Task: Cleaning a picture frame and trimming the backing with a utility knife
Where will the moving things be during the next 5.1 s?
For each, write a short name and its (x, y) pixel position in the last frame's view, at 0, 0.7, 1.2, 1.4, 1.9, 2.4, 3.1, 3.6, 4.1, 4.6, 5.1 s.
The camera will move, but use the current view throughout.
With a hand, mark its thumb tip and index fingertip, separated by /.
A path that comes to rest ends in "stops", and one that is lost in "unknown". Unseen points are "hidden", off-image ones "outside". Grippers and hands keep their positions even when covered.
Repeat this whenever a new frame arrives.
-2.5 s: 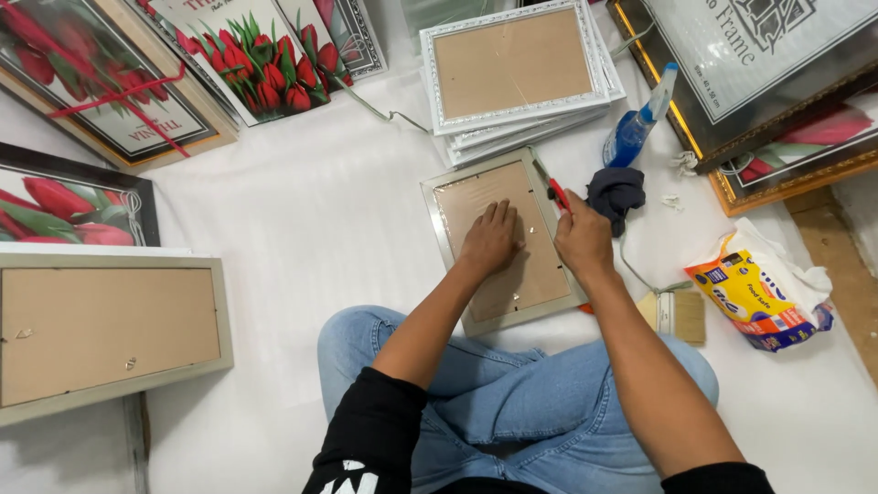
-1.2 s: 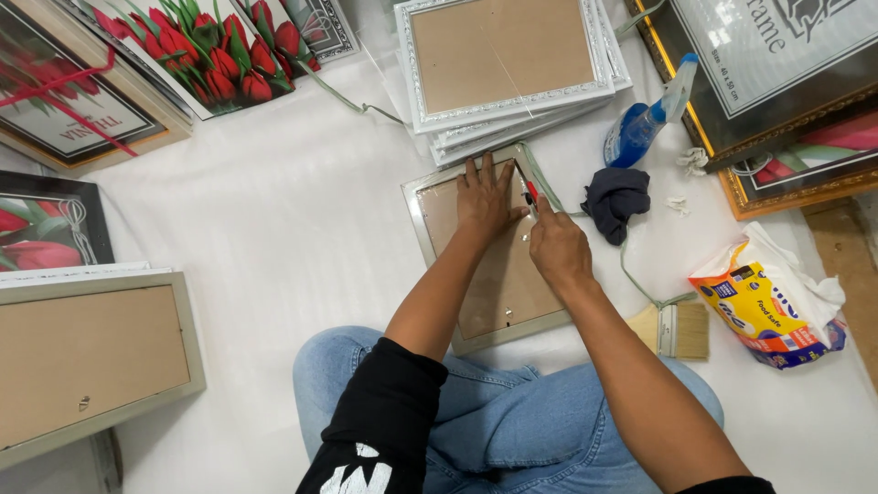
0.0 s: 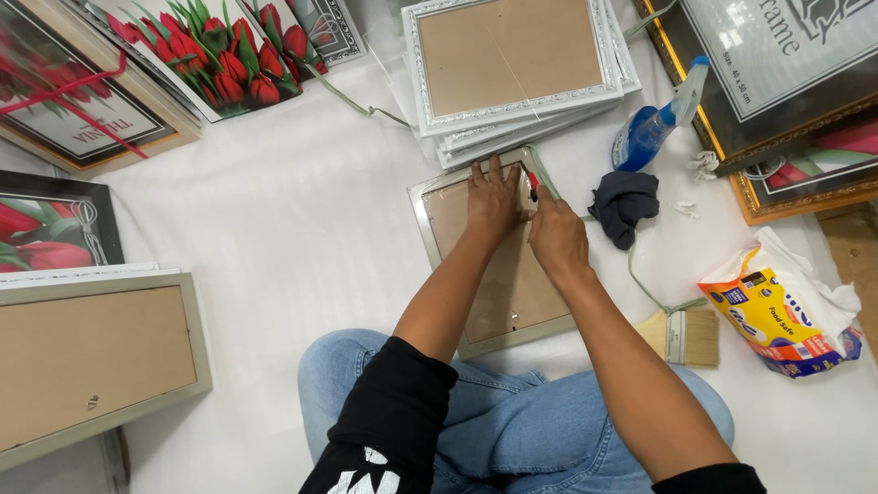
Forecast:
red utility knife: (534, 185) (537, 189) (546, 209) (548, 216) (557, 245) (580, 299) (583, 308) (591, 327) (630, 252) (615, 216) (578, 216)
clear plastic wrap: (497, 251) (497, 251) (497, 251) (497, 251) (497, 251) (497, 251) (497, 251) (497, 251) (497, 251) (483, 250) (466, 247)
left hand: (531, 217)/(515, 165) (534, 214)/(513, 164) (535, 216)/(513, 165) (535, 215)/(513, 165) (532, 234)/(523, 186) (535, 235)/(526, 186) (556, 266)/(542, 209) (557, 265)/(543, 210) (555, 301)/(537, 248) (520, 292)/(515, 288) (440, 274)/(424, 264)
right hand: (542, 209)/(542, 187) (550, 213)/(543, 194) (564, 223)/(553, 208) (568, 234)/(559, 217) (574, 263)/(563, 245) (596, 323)/(586, 303) (597, 333)/(586, 309) (608, 347)/(598, 323) (644, 282)/(647, 253) (622, 248)/(624, 232) (574, 246)/(586, 232)

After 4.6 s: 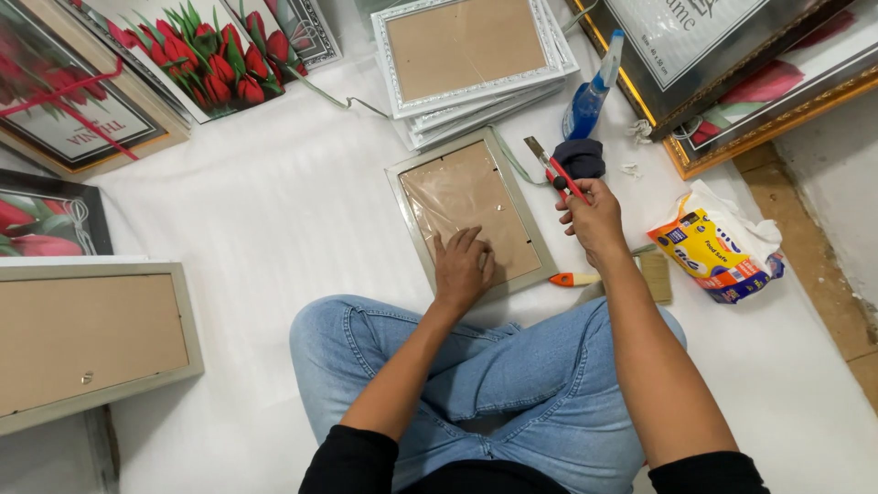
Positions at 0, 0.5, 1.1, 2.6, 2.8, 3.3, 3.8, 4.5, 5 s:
grey-green picture frame with brown backing: (469, 217) (465, 220) (468, 218) (462, 229) (455, 240) (447, 235) (443, 228) (444, 221) (444, 221)
red utility knife: (560, 173) (532, 182) (535, 186) (456, 273) (470, 243) (506, 176) (499, 188) (486, 206) (472, 207)
clear plastic wrap: (453, 209) (440, 218) (439, 216) (485, 217) (469, 220) (449, 215) (441, 206) (426, 204) (432, 202)
left hand: (491, 253)/(486, 250) (419, 250)/(403, 247) (424, 248)/(409, 251) (443, 195)/(449, 172) (431, 211)/(434, 182) (402, 204)/(396, 194) (404, 202)/(407, 196) (405, 184)/(369, 162) (399, 178)/(374, 181)
right hand: (569, 197)/(570, 186) (532, 207)/(541, 197) (525, 215)/(533, 215) (441, 298)/(438, 300) (453, 267)/(456, 267) (509, 210)/(513, 199) (480, 193)/(492, 222) (466, 219)/(476, 230) (459, 228)/(465, 203)

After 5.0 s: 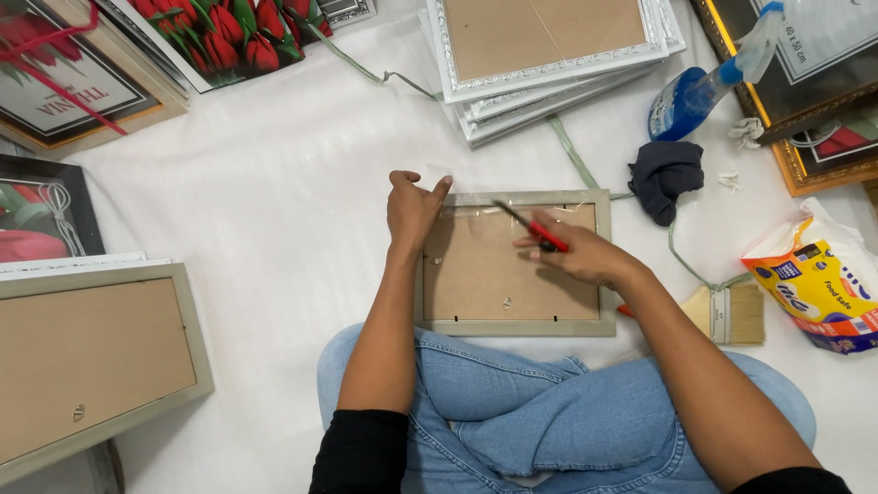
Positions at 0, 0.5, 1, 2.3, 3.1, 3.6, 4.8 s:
grey-green picture frame with brown backing: (514, 262) (514, 262) (514, 262) (515, 258) (521, 267) (536, 284) (545, 276)
red utility knife: (540, 232) (526, 250) (593, 183) (609, 169) (600, 198) (626, 237) (611, 235)
clear plastic wrap: (487, 214) (496, 215) (508, 203) (505, 157) stops
left hand: (448, 181)/(415, 180) (460, 168)/(457, 215) (442, 168)/(477, 184) (498, 219)/(508, 200) (521, 277)/(525, 242) (519, 277)/(515, 245) (554, 246)/(554, 216)
right hand: (526, 260)/(530, 222) (516, 279)/(513, 282) (561, 198)/(550, 182) (591, 170)/(589, 186) (598, 195)/(595, 182) (631, 259)/(626, 236) (620, 226)/(610, 225)

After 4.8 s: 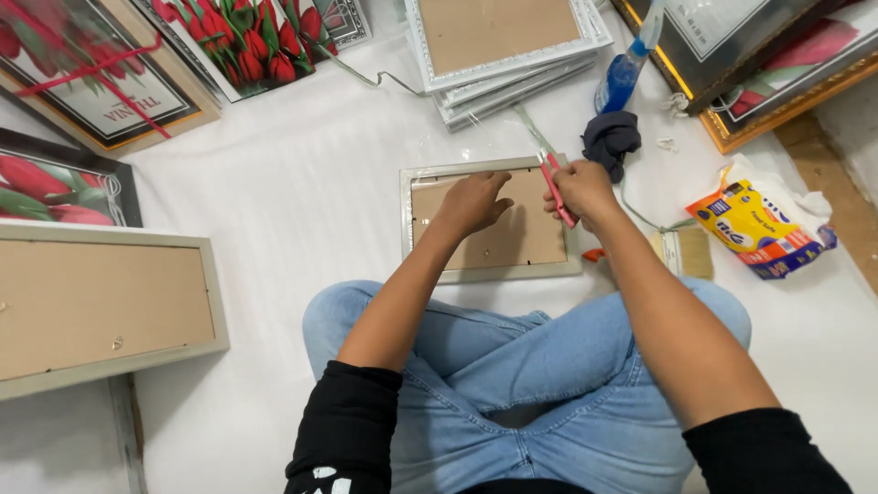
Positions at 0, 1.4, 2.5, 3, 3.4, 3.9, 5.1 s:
grey-green picture frame with brown backing: (490, 220) (478, 202) (483, 205) (492, 212) (494, 202) (493, 199) (481, 197)
red utility knife: (554, 188) (532, 189) (534, 188) (529, 190) (503, 203) (439, 192) (482, 197)
left hand: (507, 204)/(505, 178) (511, 159)/(510, 143) (518, 156)/(509, 153) (427, 196)/(424, 166) (432, 175)/(413, 140) (427, 158)/(423, 148) (429, 157)/(425, 147)
right hand: (560, 177)/(554, 180) (532, 173)/(528, 181) (541, 192)/(541, 204) (528, 186)/(528, 198) (498, 193)/(500, 204) (428, 178)/(432, 188) (482, 207)/(495, 201)

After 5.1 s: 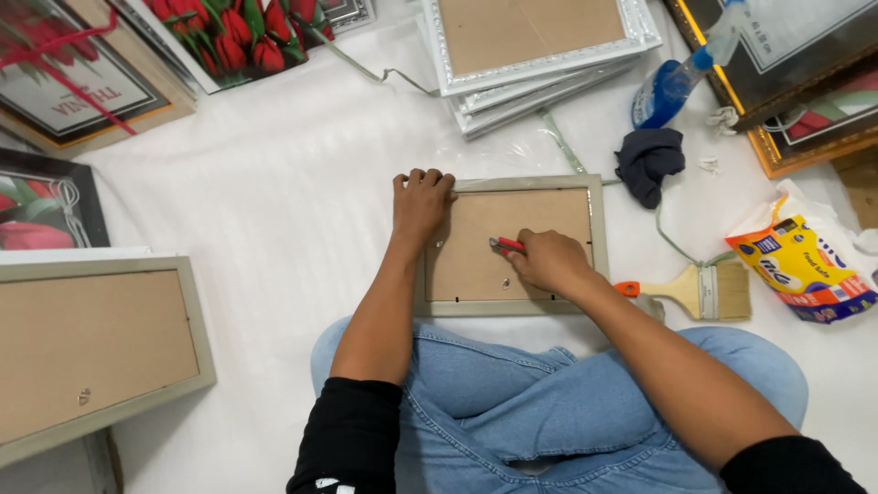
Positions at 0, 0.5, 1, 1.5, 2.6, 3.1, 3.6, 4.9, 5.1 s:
red utility knife: (512, 246) (503, 251) (495, 248) (459, 246) (505, 244) (550, 240) (485, 278) (567, 262) (586, 270)
left hand: (453, 194)/(450, 182) (451, 190)/(447, 183) (418, 259)/(399, 241) (429, 253)/(413, 238) (429, 240)/(417, 238) (422, 235)/(413, 239) (449, 309)/(453, 266) (450, 300)/(463, 276) (452, 297)/(465, 277)
right hand: (513, 258)/(525, 250) (509, 265)/(514, 251) (504, 263)/(501, 241) (472, 256)/(466, 238) (502, 254)/(510, 243) (552, 253)/(555, 240) (495, 285)/(491, 267) (573, 269)/(572, 253) (592, 279)/(591, 262)

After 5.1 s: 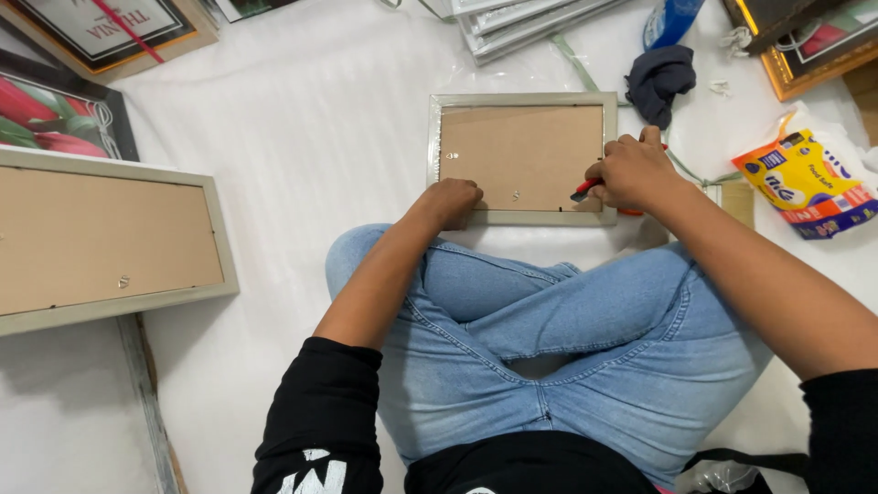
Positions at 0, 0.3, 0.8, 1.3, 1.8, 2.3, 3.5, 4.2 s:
red utility knife: (589, 185) (589, 190) (583, 193) (587, 192) (634, 139) (566, 176) (589, 117) (606, 145)
left hand: (459, 220)/(471, 200) (523, 224)/(528, 192) (565, 226)/(563, 197) (564, 226)/(562, 205) (569, 226)/(567, 205) (534, 178)/(526, 151) (549, 191)/(543, 154) (549, 191)/(542, 155)
right hand: (594, 193)/(594, 179) (594, 194)/(593, 184) (590, 197)/(588, 186) (594, 188)/(590, 183) (642, 114)/(633, 128) (578, 158)/(575, 165) (561, 136)/(585, 149) (598, 156)/(627, 158)

